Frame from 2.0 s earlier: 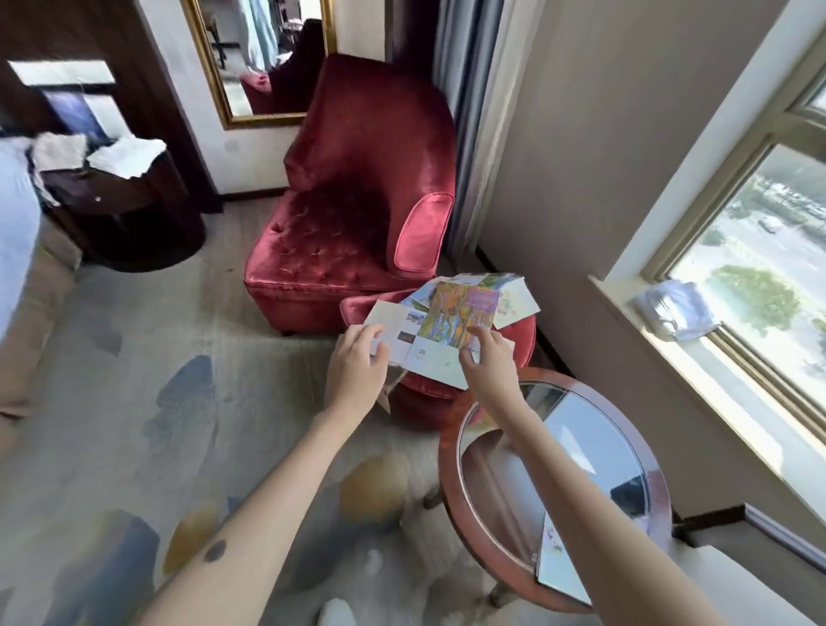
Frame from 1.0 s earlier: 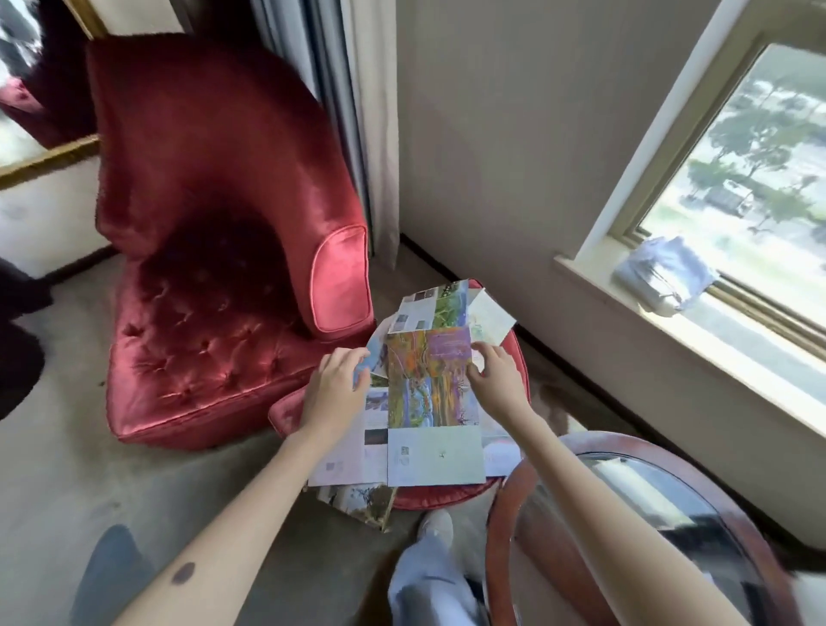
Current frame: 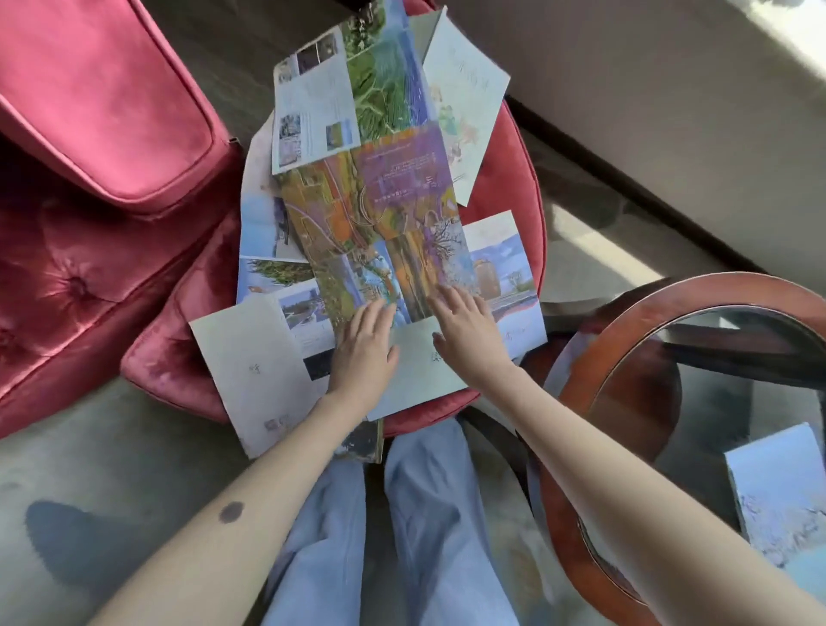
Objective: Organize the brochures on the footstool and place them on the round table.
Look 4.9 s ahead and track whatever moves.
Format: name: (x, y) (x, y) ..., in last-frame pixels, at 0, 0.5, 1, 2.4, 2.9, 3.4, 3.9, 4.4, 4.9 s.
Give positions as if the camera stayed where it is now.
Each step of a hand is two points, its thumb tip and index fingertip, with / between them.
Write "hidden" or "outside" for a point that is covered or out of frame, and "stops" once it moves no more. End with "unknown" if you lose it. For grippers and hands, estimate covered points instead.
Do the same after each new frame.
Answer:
brochure with colorful fields cover: (377, 213) (377, 213) (373, 228) (383, 275) (354, 275) (363, 290) (376, 295) (365, 284) (360, 280)
left hand: (391, 338)/(388, 297) (394, 355)/(387, 308) (390, 348)/(387, 317) (382, 319)/(382, 315) (343, 305)/(312, 266) (309, 301)/(258, 260) (325, 287)/(314, 274) (284, 292)/(284, 280) (370, 310)/(349, 279)
right hand: (438, 326)/(430, 288) (434, 334)/(420, 293) (438, 328)/(430, 297) (497, 271)/(457, 277) (467, 299)/(462, 286) (480, 302)/(476, 283) (431, 290)/(427, 268) (403, 283)/(414, 260) (390, 274)/(391, 263)

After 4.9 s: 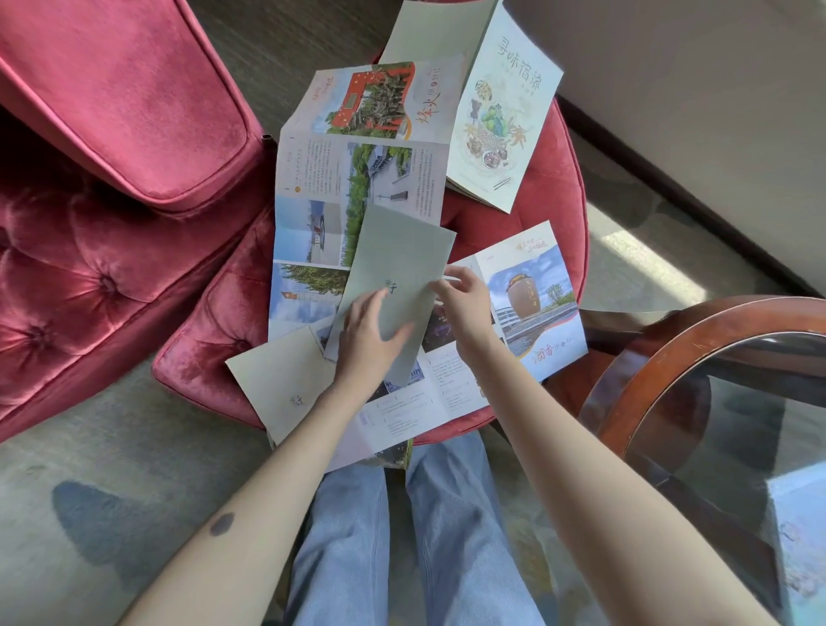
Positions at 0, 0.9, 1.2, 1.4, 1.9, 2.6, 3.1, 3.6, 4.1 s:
brochure with colorful fields cover: (394, 287) (445, 259) (523, 294) (627, 330) outside (779, 516) (775, 515) outside (825, 542)
left hand: (409, 323)/(387, 290) (418, 277)/(413, 305) (509, 309)/(502, 312) (618, 350)/(607, 333) outside (783, 558)/(783, 569) (773, 559)/(791, 577) (817, 536)/outside (673, 370)/(672, 379)
right hand: (431, 287)/(431, 274) (486, 293)/(471, 293) (582, 331)/(581, 315) (702, 381)/(700, 362) outside outside outside outside (726, 355)/(718, 330)

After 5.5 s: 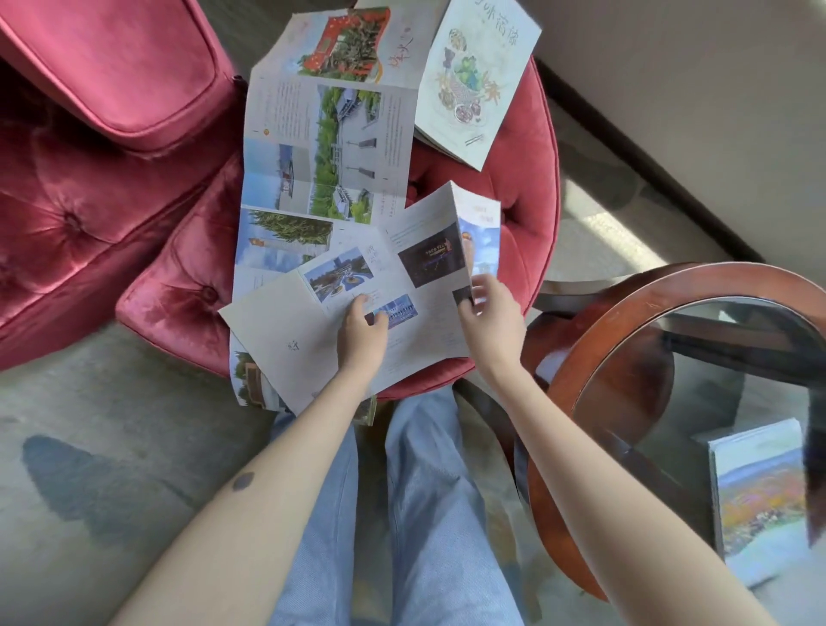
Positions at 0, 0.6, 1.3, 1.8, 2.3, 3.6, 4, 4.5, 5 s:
brochure with brown jar cover: (368, 290) (334, 318) (324, 331) (336, 330) (348, 330) (358, 332) (343, 339) (379, 329) (481, 305)
left hand: (377, 310)/(365, 293) (289, 337)/(261, 326) (270, 355)/(246, 349) (247, 351)/(259, 351) (268, 340)/(271, 347) (288, 328)/(293, 326) (324, 306)/(349, 314) (330, 310)/(362, 320) (423, 304)/(417, 294)
right hand: (471, 302)/(467, 287) (346, 348)/(365, 326) (401, 300)/(408, 291) (422, 312)/(420, 310) (430, 310)/(430, 304) (412, 311)/(405, 307) (371, 319)/(362, 314) (412, 312)/(418, 301) (515, 301)/(512, 290)

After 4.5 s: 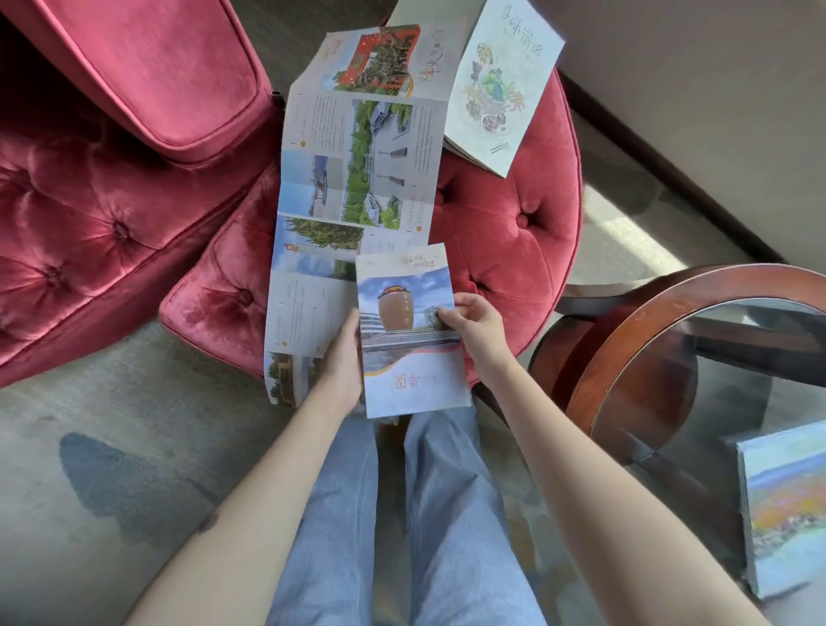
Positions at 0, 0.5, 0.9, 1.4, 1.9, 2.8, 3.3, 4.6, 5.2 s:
brochure with brown jar cover: (410, 329) (488, 304) (657, 313) (775, 471) (772, 503) (799, 502) (794, 492) stops
brochure with red gate cover: (355, 213) (355, 213) (355, 213) (355, 213) (355, 213) (355, 213) (355, 213) (371, 231) (348, 233)
left hand: (361, 311)/(392, 321) (452, 305)/(447, 296) (638, 306)/(638, 297) (757, 492)/(774, 509) (753, 518)/(757, 525) (774, 502)/(772, 512) (672, 311)/(678, 311) (270, 361)/(258, 344) (243, 354)/(250, 357)
right hand: (440, 313)/(446, 303) (541, 302)/(538, 292) (729, 333)/(730, 318) outside outside outside (751, 281)/(738, 257) (412, 324)/(416, 319) (399, 312)/(402, 316)

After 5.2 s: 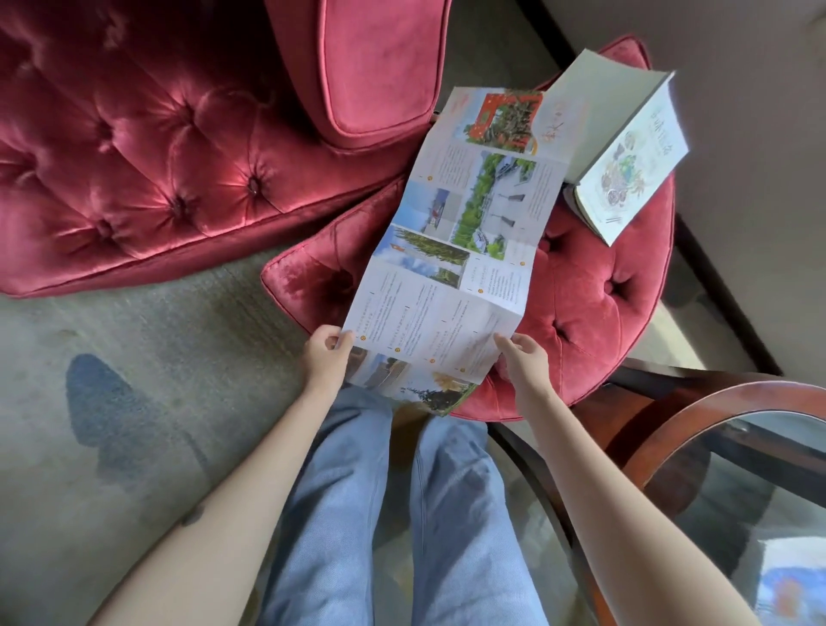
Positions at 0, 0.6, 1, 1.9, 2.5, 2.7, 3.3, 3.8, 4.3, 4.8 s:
brochure with red gate cover: (462, 252) (445, 243) (436, 246) (435, 248) (427, 289) (428, 287) (431, 284) (431, 303) (433, 288) (438, 298)
left hand: (349, 331)/(350, 335) (331, 300)/(336, 304) (331, 300)/(336, 302) (341, 290)/(344, 293) (348, 286)/(353, 288) (350, 289)/(352, 290) (351, 285)/(356, 283) (364, 273)/(366, 284) (357, 283)/(360, 286) (363, 289)/(368, 291)
right hand: (497, 335)/(496, 340) (532, 254)/(548, 272) (535, 187)/(544, 206) (536, 176)/(531, 181) (507, 269)/(530, 272) (512, 273)/(526, 291) (505, 297)/(506, 304) (471, 341)/(474, 342) (520, 268)/(527, 268) (525, 280)/(526, 275)

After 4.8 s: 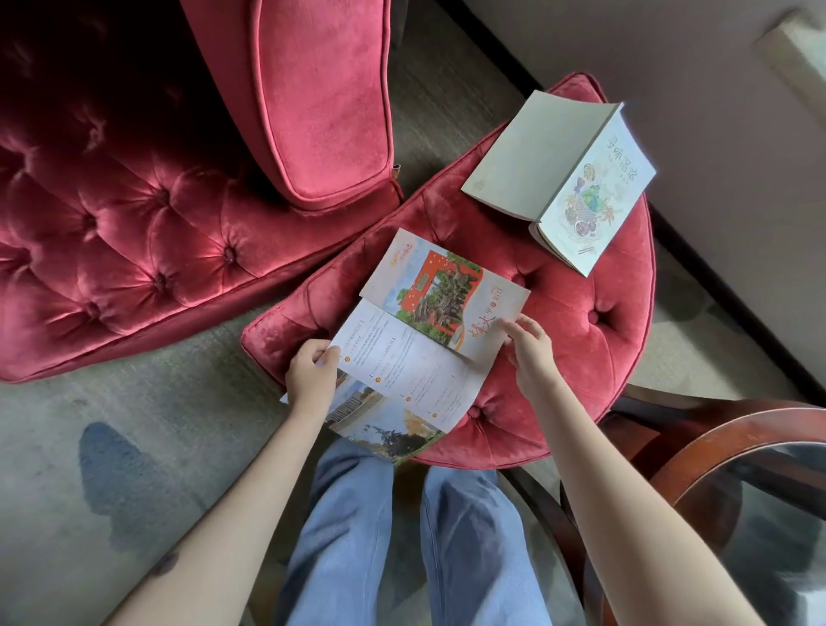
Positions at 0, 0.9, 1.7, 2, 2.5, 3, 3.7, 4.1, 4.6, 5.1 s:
brochure with red gate cover: (416, 346) (413, 375) (436, 382) (468, 376) (438, 351) (472, 359) (768, 453) outside outside outside
left hand: (331, 348)/(337, 349) (353, 321)/(363, 304) (383, 311)/(391, 299) (373, 350)/(376, 336) (435, 345)/(433, 353) (459, 368)/(438, 356) (739, 442)/(736, 454) outside outside outside
right hand: (498, 321)/(500, 315) (482, 386)/(479, 372) (508, 379)/(503, 370) (538, 366)/(537, 359) (494, 372)/(502, 359) (520, 403)/(516, 393) (798, 504)/(802, 506) outside outside outside

